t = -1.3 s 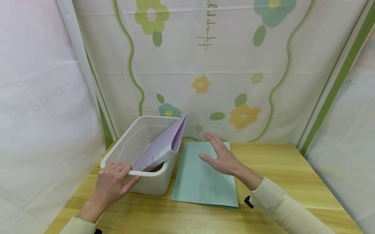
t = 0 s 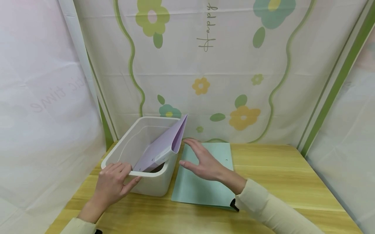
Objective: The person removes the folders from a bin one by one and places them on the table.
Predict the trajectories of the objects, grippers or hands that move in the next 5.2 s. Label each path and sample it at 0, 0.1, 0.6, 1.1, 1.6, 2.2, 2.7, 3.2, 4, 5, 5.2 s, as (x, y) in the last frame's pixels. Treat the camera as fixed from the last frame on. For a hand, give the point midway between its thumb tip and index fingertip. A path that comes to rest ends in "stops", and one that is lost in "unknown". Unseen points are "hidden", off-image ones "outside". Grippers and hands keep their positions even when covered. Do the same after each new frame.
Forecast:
purple folder: (162, 146) (162, 146) (162, 146) (160, 144) (159, 143) (157, 143) (157, 143) (157, 142) (156, 141) (158, 139) (158, 138)
right hand: (181, 151) (179, 151) (172, 152) (168, 148) (161, 147) (160, 143) (158, 143) (157, 143) (156, 141) (161, 134) (162, 134)

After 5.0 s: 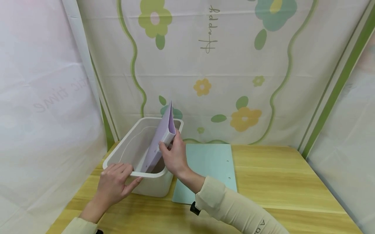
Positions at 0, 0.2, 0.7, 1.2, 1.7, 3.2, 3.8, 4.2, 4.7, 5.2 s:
purple folder: (159, 139) (160, 138) (160, 137) (161, 137) (160, 135) (166, 129) (171, 127) (173, 127) (176, 125) (181, 123)
right hand: (163, 135) (164, 134) (167, 134) (170, 132) (169, 132) (184, 128) (192, 124) (196, 124) (200, 122) (206, 119)

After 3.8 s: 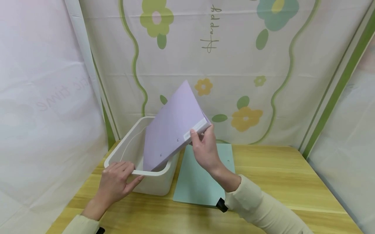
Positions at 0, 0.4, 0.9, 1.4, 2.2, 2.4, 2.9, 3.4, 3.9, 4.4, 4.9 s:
purple folder: (172, 126) (174, 126) (177, 124) (182, 123) (188, 122) (190, 121) (195, 120) (199, 121) (201, 124) (205, 126) (208, 128)
right hand: (194, 124) (198, 124) (202, 122) (208, 119) (218, 115) (221, 114) (228, 110) (237, 105) (240, 105) (245, 105) (250, 106)

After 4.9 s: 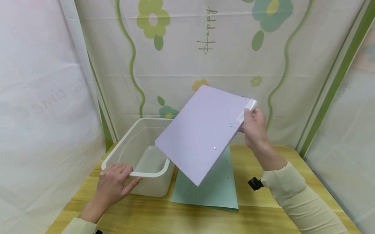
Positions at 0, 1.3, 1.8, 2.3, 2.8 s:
purple folder: (205, 129) (212, 138) (216, 140) (221, 142) (225, 143)
right hand: (247, 106) (256, 107) (260, 109) (265, 112) (267, 113)

